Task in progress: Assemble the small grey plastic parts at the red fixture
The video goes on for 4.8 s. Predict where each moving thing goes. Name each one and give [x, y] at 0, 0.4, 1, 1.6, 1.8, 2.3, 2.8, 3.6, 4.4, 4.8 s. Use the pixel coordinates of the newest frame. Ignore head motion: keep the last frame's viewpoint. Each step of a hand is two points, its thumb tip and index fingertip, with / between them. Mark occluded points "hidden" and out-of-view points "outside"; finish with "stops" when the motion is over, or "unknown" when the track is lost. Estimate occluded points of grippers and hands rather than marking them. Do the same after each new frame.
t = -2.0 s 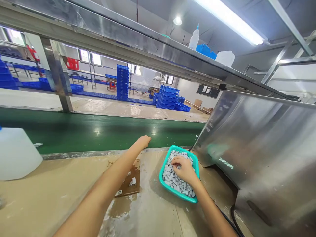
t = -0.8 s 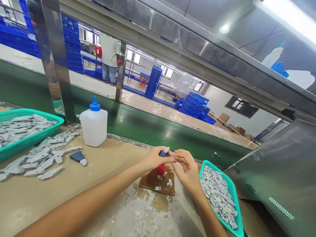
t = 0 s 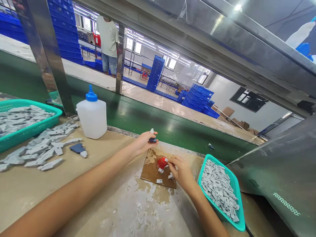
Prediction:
blue and grey plastic assembly: [153, 137] [159, 139] [167, 150] [163, 148] [155, 140] [137, 131] [121, 124] [121, 124] hidden hidden
blue and grey plastic assembly: [211, 146] [211, 146] [211, 146] [211, 146] [211, 146] [211, 146] [183, 139] [153, 131] [157, 133] [160, 139]
small grey plastic piece: [166, 160] [166, 160] [172, 156] hidden hidden hidden hidden hidden hidden hidden
small grey plastic piece: hidden hidden hidden hidden hidden hidden hidden [182, 157] [166, 160] [166, 160]
left hand: [155, 136]/[156, 133] [163, 142]/[162, 137] [170, 154]/[172, 149] [172, 150]/[171, 145] [165, 141]/[164, 135] [143, 132]/[151, 123] [182, 139]/[181, 135] [159, 137]/[157, 134] [162, 137]/[158, 136] [163, 145]/[161, 139]
right hand: [170, 162]/[165, 165] [170, 162]/[164, 164] [174, 157]/[171, 155] [173, 159]/[169, 151] [198, 152]/[193, 145] [213, 173]/[207, 171] [213, 168]/[205, 164] [186, 161]/[181, 158] [170, 162]/[165, 164] [170, 162]/[164, 163]

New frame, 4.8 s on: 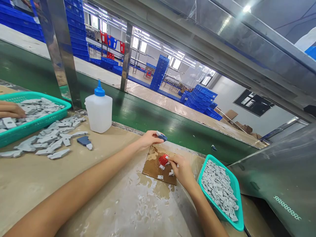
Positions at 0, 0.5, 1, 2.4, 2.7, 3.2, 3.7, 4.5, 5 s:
blue and grey plastic assembly: [162, 137] [169, 144] [170, 148] [129, 125] [129, 125] [129, 125] [129, 125] hidden hidden
blue and grey plastic assembly: [214, 147] [214, 147] [214, 147] hidden hidden [170, 147] [157, 143] [156, 141] [162, 147]
small grey plastic piece: [167, 157] [176, 149] [175, 153] hidden hidden hidden hidden hidden hidden
small grey plastic piece: hidden hidden hidden hidden hidden [178, 154] [173, 156] [167, 158] [171, 151]
left hand: [166, 142]/[164, 136] [171, 149]/[171, 145] [175, 154]/[174, 150] unknown
right hand: [171, 160]/[165, 160] [179, 153]/[176, 151] [177, 155]/[174, 153] [213, 166]/[209, 165] [216, 160]/[209, 157] [175, 157]/[177, 153] [173, 155]/[168, 157] [172, 161]/[167, 164] [174, 155]/[170, 154]

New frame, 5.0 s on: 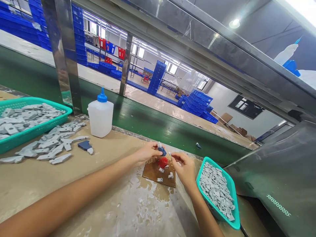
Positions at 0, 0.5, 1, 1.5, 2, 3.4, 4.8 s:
blue and grey plastic assembly: [162, 150] [165, 153] [150, 133] [144, 131] [144, 131] [144, 131] hidden
blue and grey plastic assembly: [198, 145] [198, 145] [198, 145] [198, 145] [197, 137] [160, 136] [179, 148]
small grey plastic piece: hidden hidden hidden hidden hidden [167, 159] [172, 155]
left hand: [165, 155]/[165, 149] [169, 157]/[168, 150] [147, 138]/[151, 130] [174, 140]/[179, 134] [177, 142]/[177, 137] [164, 140]/[163, 136] [172, 156]/[171, 152]
right hand: [173, 158]/[170, 157] [171, 159]/[167, 156] [206, 157]/[201, 153] [208, 171]/[203, 172] [210, 165]/[204, 163] [172, 161]/[167, 164] [174, 161]/[171, 154]

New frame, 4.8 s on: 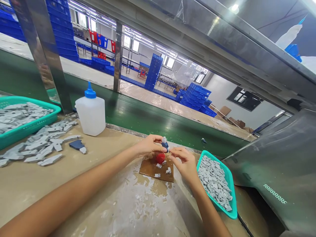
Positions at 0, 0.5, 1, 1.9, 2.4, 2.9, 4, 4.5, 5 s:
white squeeze bottle with blue cap: [91, 115] [91, 115] [91, 115] [91, 115] [91, 115] [91, 115] hidden [136, 134] [138, 134]
blue and grey plastic assembly: [165, 144] [161, 138] [139, 131] [138, 131] [144, 122] hidden [150, 124] stops
left hand: [168, 151]/[167, 147] [164, 142]/[166, 138] [143, 135]/[144, 131] [144, 135]/[145, 131] [137, 124]/[136, 122] [149, 125]/[148, 120] unknown
right hand: [170, 156]/[167, 150] [172, 155]/[173, 156] [175, 154]/[173, 157] [200, 155]/[199, 157] [215, 161]/[215, 166] [213, 175]/[205, 175] [216, 178]/[209, 179] [220, 181]/[210, 180] [219, 180]/[209, 179]

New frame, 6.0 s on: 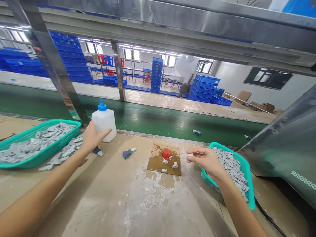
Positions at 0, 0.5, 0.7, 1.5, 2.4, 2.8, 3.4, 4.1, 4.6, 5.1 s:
blue and grey plastic assembly: [197, 132] [197, 132] [197, 132] [197, 132] [154, 131] [159, 143] [160, 140] [148, 123] [141, 122] [134, 121]
blue and grey plastic assembly: [248, 138] [248, 138] [248, 138] [248, 138] [248, 138] [248, 138] [248, 138] [248, 138] [248, 138] [205, 124]
small grey plastic piece: [190, 156] [162, 157] [165, 152] [168, 151] [169, 149] [169, 145] hidden hidden hidden hidden
left hand: [111, 129]/[97, 119] [165, 157]/[165, 157] [167, 150]/[164, 154] [172, 128]/[176, 122] [157, 134]/[158, 135] [164, 149]/[167, 148] [167, 148]/[164, 150] [145, 128]/[143, 128] [148, 128]/[146, 125] [190, 134]/[189, 128]
right hand: [187, 157]/[187, 155] [163, 158]/[161, 160] [169, 154]/[163, 155] [172, 152]/[169, 156] [173, 149]/[170, 152] [172, 147]/[169, 145] [168, 152]/[164, 147] [227, 164]/[216, 164] [220, 159]/[219, 162] unknown

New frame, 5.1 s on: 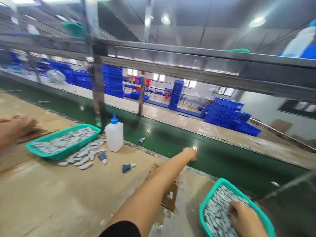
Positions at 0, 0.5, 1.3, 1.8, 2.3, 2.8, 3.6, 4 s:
blue and grey plastic assembly: [189, 151] [176, 143] [146, 147] [150, 153] [157, 163] [157, 165] [155, 163] [151, 154]
small grey plastic piece: hidden [212, 201] [168, 177] [168, 174] [170, 168] hidden hidden hidden
left hand: [199, 163]/[198, 155] [176, 150]/[179, 144] [157, 149]/[156, 150] [159, 157]/[160, 153] [163, 169]/[165, 165] [164, 170]/[166, 166] [163, 169]/[165, 162] [158, 155]/[158, 153]

